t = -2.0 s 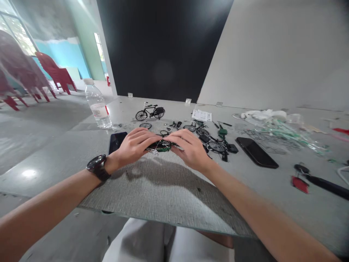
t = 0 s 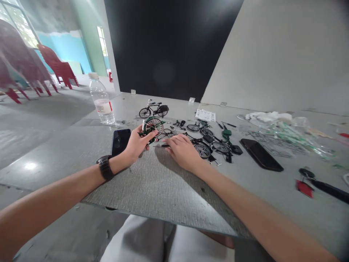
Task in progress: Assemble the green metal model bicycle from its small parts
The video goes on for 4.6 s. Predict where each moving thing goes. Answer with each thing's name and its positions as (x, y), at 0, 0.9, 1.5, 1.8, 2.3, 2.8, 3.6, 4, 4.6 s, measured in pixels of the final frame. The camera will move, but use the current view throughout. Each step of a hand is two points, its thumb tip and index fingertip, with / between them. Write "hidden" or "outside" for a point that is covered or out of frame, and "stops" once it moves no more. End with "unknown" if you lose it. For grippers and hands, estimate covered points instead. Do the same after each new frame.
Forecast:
green model bicycle: (151, 130) (155, 134) (156, 135) stops
small black screwdriver: (163, 146) (186, 130) hidden hidden hidden hidden (175, 126) stops
left hand: (158, 131)/(153, 132) (161, 135)/(156, 136) (163, 136)/(158, 137) (164, 137)/(158, 137) (164, 137)/(158, 138) stops
right hand: (167, 147)/(163, 142) (191, 134)/(185, 131) (215, 130)/(209, 133) (217, 136)/(211, 138) (209, 136)/(206, 137) (199, 129)/(194, 131) (180, 127)/(177, 128) (179, 127)/(177, 130) (178, 127)/(175, 130)

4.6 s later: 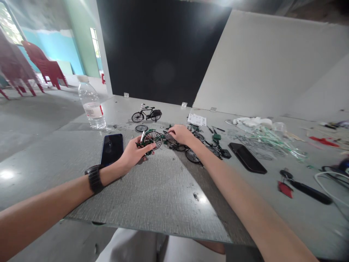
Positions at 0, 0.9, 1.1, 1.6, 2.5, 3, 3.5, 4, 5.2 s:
small black screwdriver: (167, 131) (167, 131) (166, 132) (166, 131) (166, 132) (173, 131) (173, 132) (172, 133) (178, 135)
right hand: (170, 132)/(168, 134) (171, 133)/(169, 135) (170, 132)/(167, 134) (170, 132)/(168, 138) (169, 132)/(166, 134) (173, 132)/(170, 135) (172, 134)/(168, 136) (172, 135)/(167, 137) (177, 135)/(172, 137)

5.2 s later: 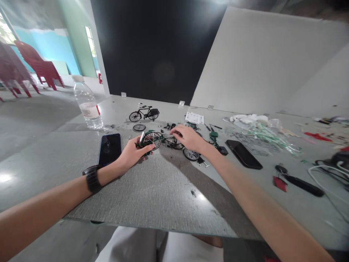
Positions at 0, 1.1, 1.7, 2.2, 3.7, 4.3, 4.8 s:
green model bicycle: (149, 141) (152, 141) (152, 140) (153, 140) (155, 151) stops
small black screwdriver: (176, 133) (169, 145) (167, 145) (166, 146) (169, 137) (167, 136) (165, 137)
left hand: (156, 145)/(152, 144) (153, 145)/(156, 134) (152, 145)/(156, 133) (152, 145)/(156, 132) (160, 152)/(160, 155) (163, 154)/(160, 156) (162, 155)/(161, 155)
right hand: (175, 133)/(170, 135) (160, 141)/(157, 143) (160, 142)/(161, 148) (161, 141)/(159, 149) (166, 138)/(161, 131) (166, 138)/(162, 129) (166, 138)/(158, 131)

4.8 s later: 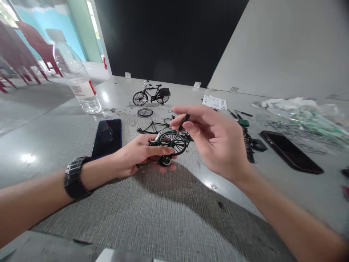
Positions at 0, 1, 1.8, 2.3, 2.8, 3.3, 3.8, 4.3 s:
green model bicycle: (168, 146) (169, 150) (167, 150) (154, 119) (157, 121) (160, 124) (161, 125) (163, 127)
small black screwdriver: (184, 122) (186, 124) (189, 124) (191, 127) (176, 126) (184, 132) stops
left hand: (176, 150)/(174, 149) (178, 155)/(175, 155) (178, 157)/(175, 156) (157, 130)/(161, 121) (155, 134)/(161, 110) (161, 135)/(165, 116) (160, 136)/(161, 119) (161, 137)/(162, 121)
right hand: (186, 123)/(172, 111) (177, 126)/(182, 124) (177, 126)/(184, 127) (184, 129)/(183, 126) (177, 125)/(169, 139) (180, 133)/(170, 136) (174, 130)/(169, 132) (173, 128)/(168, 131)

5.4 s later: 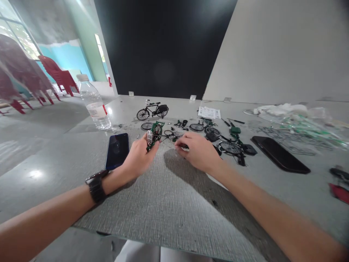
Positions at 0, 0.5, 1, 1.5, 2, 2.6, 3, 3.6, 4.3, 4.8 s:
green model bicycle: (154, 135) (154, 136) (156, 137) (157, 137) (158, 137) (158, 137) (157, 137) (157, 137) (162, 139) (163, 139)
small black screwdriver: (183, 147) (188, 142) (184, 143) (179, 140) (179, 140) (179, 140) (179, 139) (177, 137) (177, 141) (177, 142)
left hand: (158, 141)/(158, 145) (158, 141)/(160, 143) (160, 143)/(160, 145) (160, 144)/(158, 149) (161, 144)/(159, 147) (161, 144)/(160, 147) (160, 144)/(160, 147) (160, 143)/(159, 147) (162, 147)/(161, 136) (162, 148)/(162, 135)
right hand: (178, 147)/(176, 148) (186, 139)/(182, 142) (186, 140)/(180, 142) (186, 140)/(177, 139) (187, 141)/(178, 140) (186, 140)/(178, 141) (186, 139)/(179, 138) (177, 137)/(171, 139) (170, 139)/(168, 142) (170, 140)/(168, 143)

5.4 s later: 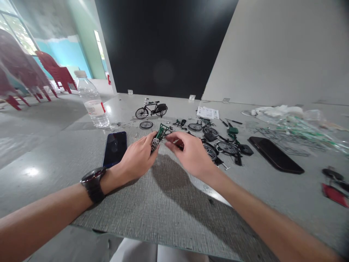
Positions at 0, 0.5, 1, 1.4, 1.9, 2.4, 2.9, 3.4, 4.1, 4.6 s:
small black screwdriver: (176, 143) (174, 143) (170, 140) (170, 140) (170, 139) (169, 141) (172, 142) (175, 143) (167, 138) (181, 131)
left hand: (158, 145)/(158, 133) (158, 144)/(158, 132) (158, 144)/(158, 132) (158, 145)/(159, 132) (158, 146)/(159, 133) (160, 148)/(161, 131) (159, 144)/(160, 144) (159, 146)/(163, 137) (157, 147)/(161, 128) (155, 146)/(159, 128)
right hand: (167, 142)/(165, 141) (168, 143)/(168, 142) (170, 140)/(169, 146) (172, 141)/(169, 146) (173, 143)/(168, 145) (168, 141)/(172, 149) (174, 145)/(165, 140) (172, 147)/(172, 148) (168, 136)/(173, 146) (184, 131)/(184, 136)

